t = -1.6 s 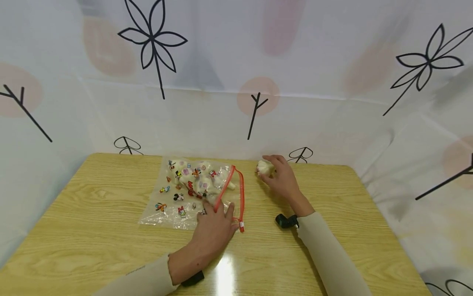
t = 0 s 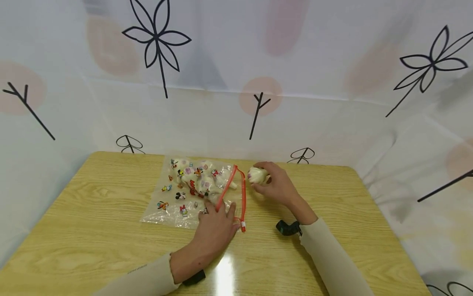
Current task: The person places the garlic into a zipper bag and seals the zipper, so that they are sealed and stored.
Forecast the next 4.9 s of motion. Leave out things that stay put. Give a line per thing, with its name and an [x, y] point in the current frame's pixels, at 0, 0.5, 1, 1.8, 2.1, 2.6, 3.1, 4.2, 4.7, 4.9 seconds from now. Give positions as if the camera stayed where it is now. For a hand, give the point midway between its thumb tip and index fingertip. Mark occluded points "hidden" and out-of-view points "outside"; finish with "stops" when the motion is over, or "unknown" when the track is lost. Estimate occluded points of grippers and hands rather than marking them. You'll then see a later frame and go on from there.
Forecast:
white garlic bulb: [257, 175] [251, 180] [244, 184] [236, 185] [233, 183] [225, 181] [222, 180] [215, 183] stops
right hand: [259, 177] [252, 182] [246, 186] [241, 185] [239, 182] [235, 182] [233, 184] [228, 191] [236, 187] [241, 188]

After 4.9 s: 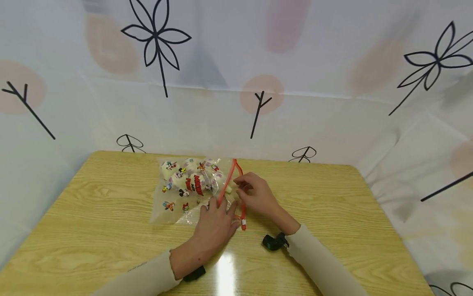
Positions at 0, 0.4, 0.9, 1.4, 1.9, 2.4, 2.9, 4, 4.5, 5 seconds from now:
left hand: [245, 213] [244, 213] [244, 214] [244, 214] [244, 214] [246, 215] [239, 206] [249, 228] [247, 237] [253, 253]
right hand: [242, 187] [249, 195] [253, 203] [253, 209] [252, 220] [250, 223] [250, 223] [248, 227] [248, 227] [253, 221]

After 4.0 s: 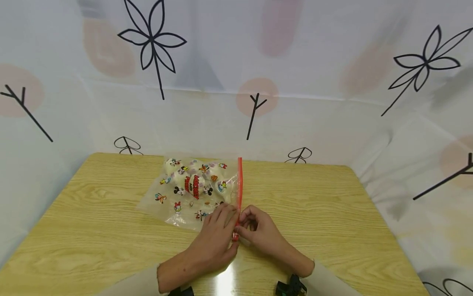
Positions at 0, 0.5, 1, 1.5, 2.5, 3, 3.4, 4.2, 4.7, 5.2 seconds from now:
left hand: [245, 227] [243, 236] [249, 252] [251, 239] [247, 236] [247, 235] [247, 234] [248, 237] stops
right hand: [244, 227] [244, 226] [249, 220] [249, 219] [246, 229] [246, 230] [247, 230] [248, 218] [249, 205] [247, 193]

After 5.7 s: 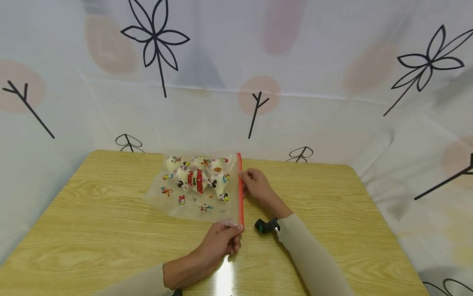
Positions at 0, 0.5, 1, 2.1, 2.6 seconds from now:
left hand: [250, 232] [250, 232] [251, 234] [256, 235] [258, 240]
right hand: [247, 177] [246, 168] [249, 162] [250, 166] [251, 189]

